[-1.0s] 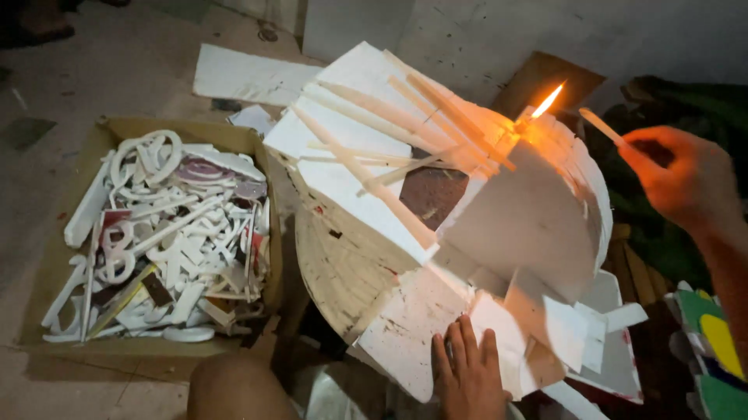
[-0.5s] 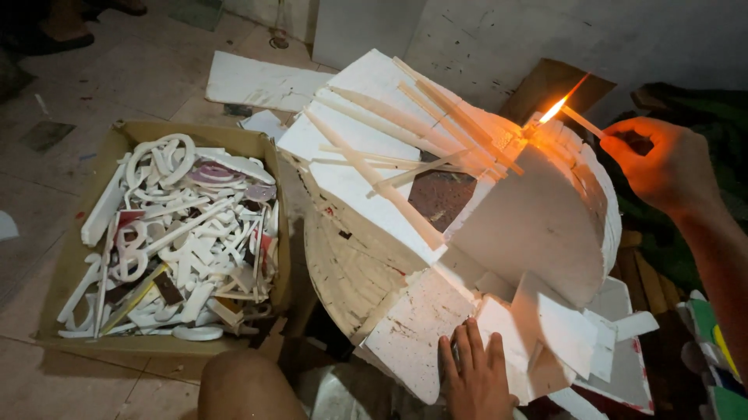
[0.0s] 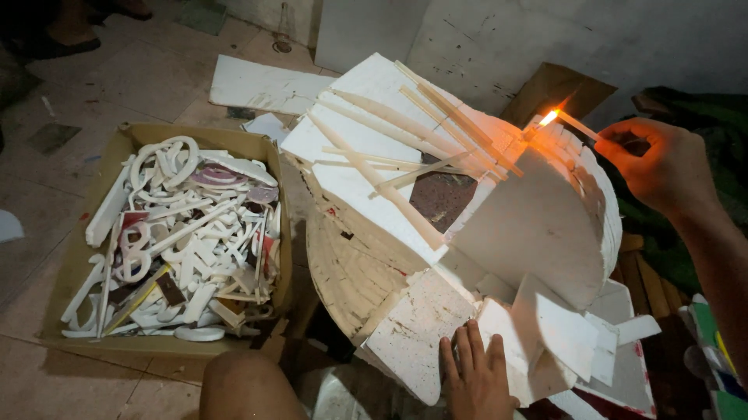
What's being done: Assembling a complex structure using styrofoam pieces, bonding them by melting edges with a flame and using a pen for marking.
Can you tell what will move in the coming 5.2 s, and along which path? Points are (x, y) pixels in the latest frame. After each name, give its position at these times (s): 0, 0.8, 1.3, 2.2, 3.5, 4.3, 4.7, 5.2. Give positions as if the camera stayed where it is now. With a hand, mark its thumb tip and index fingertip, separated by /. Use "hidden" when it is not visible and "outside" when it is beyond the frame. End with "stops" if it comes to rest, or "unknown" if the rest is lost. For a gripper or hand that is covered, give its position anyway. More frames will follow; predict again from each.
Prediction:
translucent glue stick: (581, 127) (580, 127) (585, 125) (587, 127) (590, 128) (599, 127) (628, 121) (664, 214)
right hand: (605, 150)/(609, 140) (603, 149)/(607, 138) (601, 152)/(612, 141) (605, 149)/(616, 142) (610, 151)/(619, 142) (620, 149)/(630, 142) (657, 146)/(650, 142) (671, 237)/(684, 227)

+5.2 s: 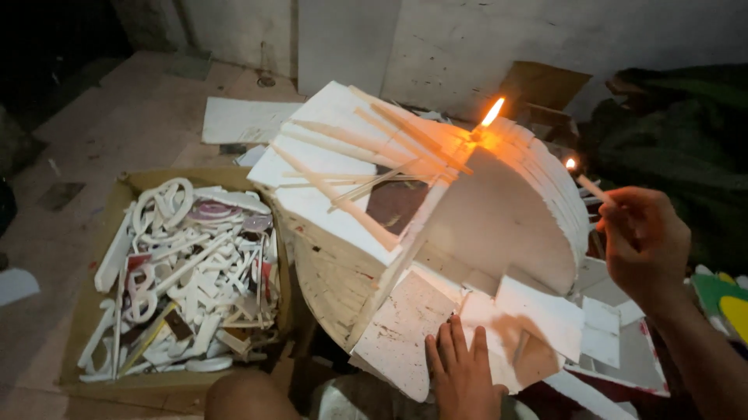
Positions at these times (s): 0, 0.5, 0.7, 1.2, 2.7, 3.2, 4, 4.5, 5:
translucent glue stick: (596, 191) (690, 307) (687, 313) hidden (479, 264) (481, 265) (481, 270) (483, 269) (490, 266)
left hand: (507, 387)/(479, 327) (493, 387)/(469, 329) (495, 383)/(468, 325) (510, 380)/(485, 321) (493, 370)/(473, 319) (496, 374)/(473, 320) (491, 364)/(470, 321) stops
right hand: (606, 211)/(615, 200) (704, 306)/(742, 288) (710, 318)/outside (582, 256)/(577, 252) (482, 237)/(485, 242) (482, 242)/(484, 242) (471, 245)/(481, 245) (476, 245)/(483, 241) (486, 240)/(494, 243)

